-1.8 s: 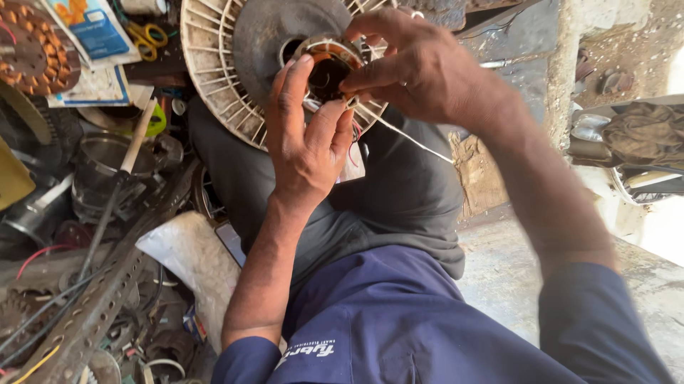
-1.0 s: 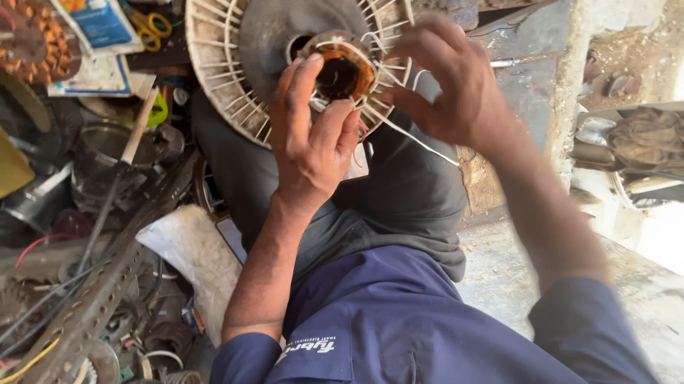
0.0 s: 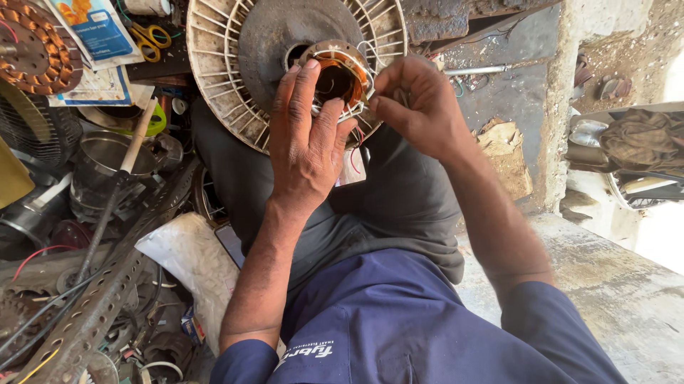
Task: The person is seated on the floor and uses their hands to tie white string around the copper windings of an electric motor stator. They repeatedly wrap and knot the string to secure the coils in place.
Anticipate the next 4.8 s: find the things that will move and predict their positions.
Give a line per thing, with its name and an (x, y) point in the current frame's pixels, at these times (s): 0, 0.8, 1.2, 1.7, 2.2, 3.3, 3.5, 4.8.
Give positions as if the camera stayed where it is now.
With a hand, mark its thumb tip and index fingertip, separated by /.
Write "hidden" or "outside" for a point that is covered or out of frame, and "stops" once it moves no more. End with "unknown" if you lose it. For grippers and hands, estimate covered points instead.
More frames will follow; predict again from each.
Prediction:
white binding string: (369, 103) (369, 102) (365, 99) (373, 100) (365, 110) (358, 111) (350, 120) (311, 131)
left hand: (355, 121)/(339, 99) (359, 120)/(343, 95) (355, 114)/(342, 98) (356, 114)/(344, 101) (356, 120)/(345, 106) (368, 116)/(339, 103) (337, 116)/(328, 113) (306, 148)/(295, 148)
right hand: (372, 102)/(375, 90) (381, 102)/(375, 99) (376, 96)/(375, 104) (369, 105)/(376, 92) (370, 115)/(371, 103) (366, 112)/(363, 52) (370, 118)/(366, 54) (352, 116)/(369, 76)

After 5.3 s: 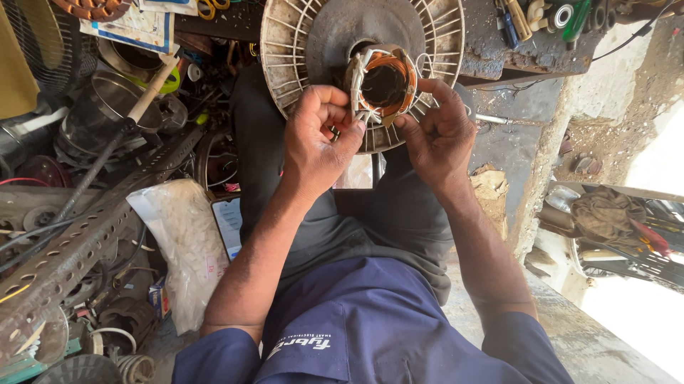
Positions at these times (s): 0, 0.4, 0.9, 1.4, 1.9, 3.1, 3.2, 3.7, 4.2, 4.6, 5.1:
motor stator with copper windings: (383, 83) (378, 83) (377, 82) (377, 80) (379, 78) (381, 74) (384, 72) (385, 67) stops
white binding string: (363, 115) (361, 113) (362, 113) (363, 111) (366, 110) (397, 109) (398, 106) stops
left hand: (361, 123)/(345, 101) (342, 109)/(345, 102) (354, 115)/(335, 92) (365, 111)/(350, 111) (359, 118)/(346, 100) (386, 122)/(384, 114) (390, 119)/(388, 112) (395, 108)/(392, 94) (396, 118)/(391, 100) (404, 109)/(390, 108) (402, 110)/(395, 96)
right hand: (395, 116)/(423, 81) (393, 115)/(420, 79) (392, 115)/(421, 77) (390, 116)/(419, 78) (392, 114)/(419, 77) (395, 115)/(413, 77) (398, 110)/(405, 85) (400, 106)/(404, 88) (403, 100)/(399, 87) (402, 109)/(397, 93) (399, 107)/(397, 92)

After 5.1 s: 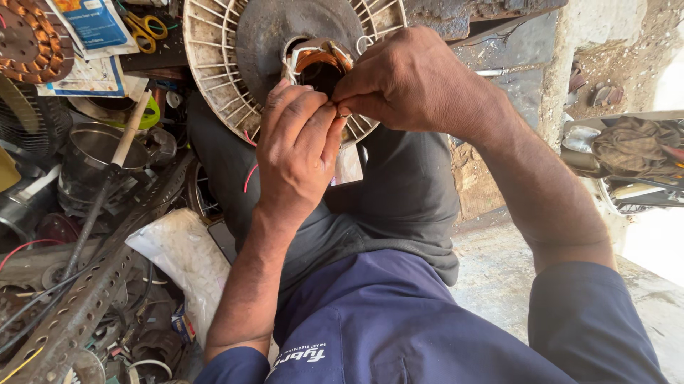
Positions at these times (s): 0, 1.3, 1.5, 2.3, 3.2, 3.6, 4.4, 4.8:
motor stator with copper windings: (320, 75) (326, 81) (325, 85) (320, 88) (324, 85) (322, 81) (337, 75) (344, 74)
white binding string: (339, 108) hidden hidden (357, 127) (354, 120) (349, 118) (352, 103) (355, 123)
left hand: (347, 115)/(335, 103) (324, 61)/(325, 51) (327, 61)/(328, 51) (337, 117)/(326, 115) (345, 130)/(335, 121) (342, 119)/(336, 115) (345, 122)/(335, 109) (348, 119)/(347, 110)
right hand: (344, 111)/(339, 96) (342, 80)/(350, 50) (339, 77)/(347, 53) (362, 139)/(362, 123) (364, 122)/(362, 119) (359, 113)/(366, 111) (363, 99)/(371, 96) (357, 133)/(358, 128)

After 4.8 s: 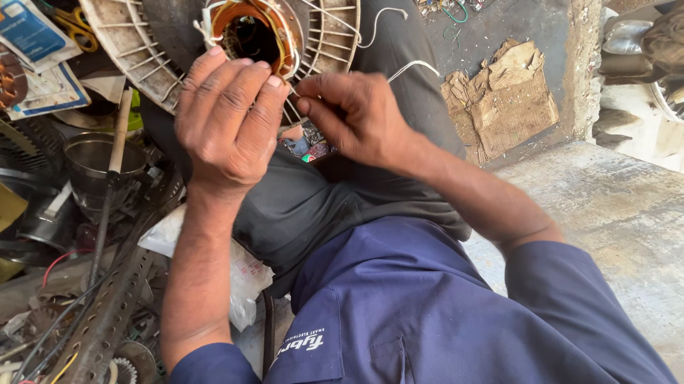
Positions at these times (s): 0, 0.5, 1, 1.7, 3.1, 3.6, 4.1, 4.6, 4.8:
motor stator with copper windings: (254, 34) (250, 35) (247, 32) (244, 33) (249, 55) stops
white binding string: (294, 91) (288, 91) (288, 86) (292, 88) (329, 196) (245, 211) (216, 204) (248, 192) (282, 146)
left hand: (282, 88)/(277, 77) (282, 75)/(274, 79) (281, 75)/(275, 71) (274, 85)/(271, 58) (330, 231)/(329, 230) (210, 241)/(208, 231) (326, 180)/(326, 174) (314, 185)/(323, 177) (274, 142)/(275, 129)
right hand: (302, 101)/(303, 95) (300, 104)/(294, 96) (304, 100)/(290, 77) (305, 97)/(287, 78) (324, 84)/(305, 77) (312, 84)/(301, 84) (301, 96)/(292, 99) (292, 146)/(287, 149) (288, 163)/(294, 157)

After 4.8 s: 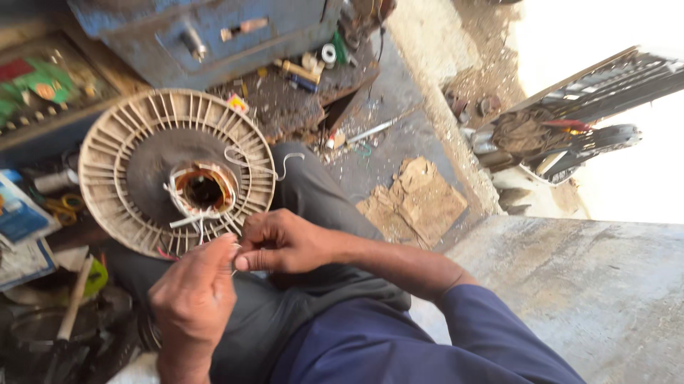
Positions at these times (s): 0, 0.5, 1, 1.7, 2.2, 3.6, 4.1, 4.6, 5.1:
white binding string: (234, 251) (240, 238) (245, 270) (220, 236) (224, 232) (236, 233) (160, 308) (255, 264) (252, 254)
left hand: (227, 248)/(226, 238) (233, 268)/(230, 247) (215, 261)/(208, 258) (172, 220)/(151, 212) (173, 226)/(161, 211) (197, 227)/(189, 214) (200, 205)/(184, 196) (247, 259)/(241, 259) (258, 267)/(253, 267)
right hand: (242, 263)/(246, 259) (242, 259)/(244, 254) (253, 251)/(250, 254) (250, 258)/(245, 257) (259, 263)/(255, 261) (264, 265)/(260, 262) (255, 268)/(246, 257) (269, 300)/(255, 287) (277, 235)/(275, 222)

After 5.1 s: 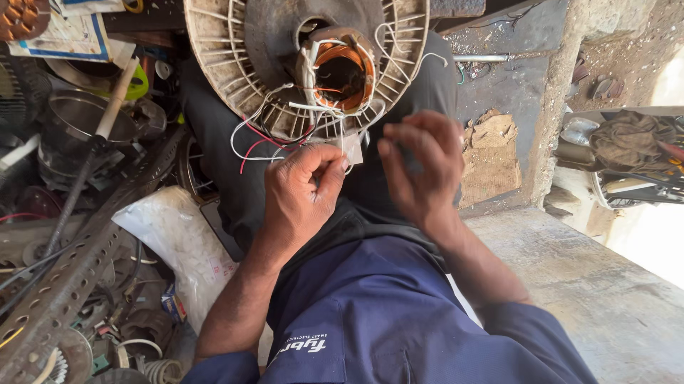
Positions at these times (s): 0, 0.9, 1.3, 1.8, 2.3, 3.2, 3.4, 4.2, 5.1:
white binding string: (343, 144) (339, 124) (336, 135) (315, 134) (332, 149) (363, 94) (366, 92) (353, 81) (324, 101)
left hand: (343, 160)/(338, 158) (336, 174)/(337, 176) (332, 182)/(327, 182) (250, 221)/(265, 203) (330, 200)/(333, 196) (324, 109)/(331, 87) (318, 109)/(328, 88) (349, 94)/(344, 100) (329, 116)/(321, 117)
right hand: (380, 138)/(389, 123) (433, 146)/(458, 120) (398, 104)/(404, 100) (467, 123)/(475, 113) (352, 138)/(356, 127) (373, 116)/(369, 105) (376, 116)/(378, 114) (364, 114)/(360, 117) (344, 121)/(350, 109)

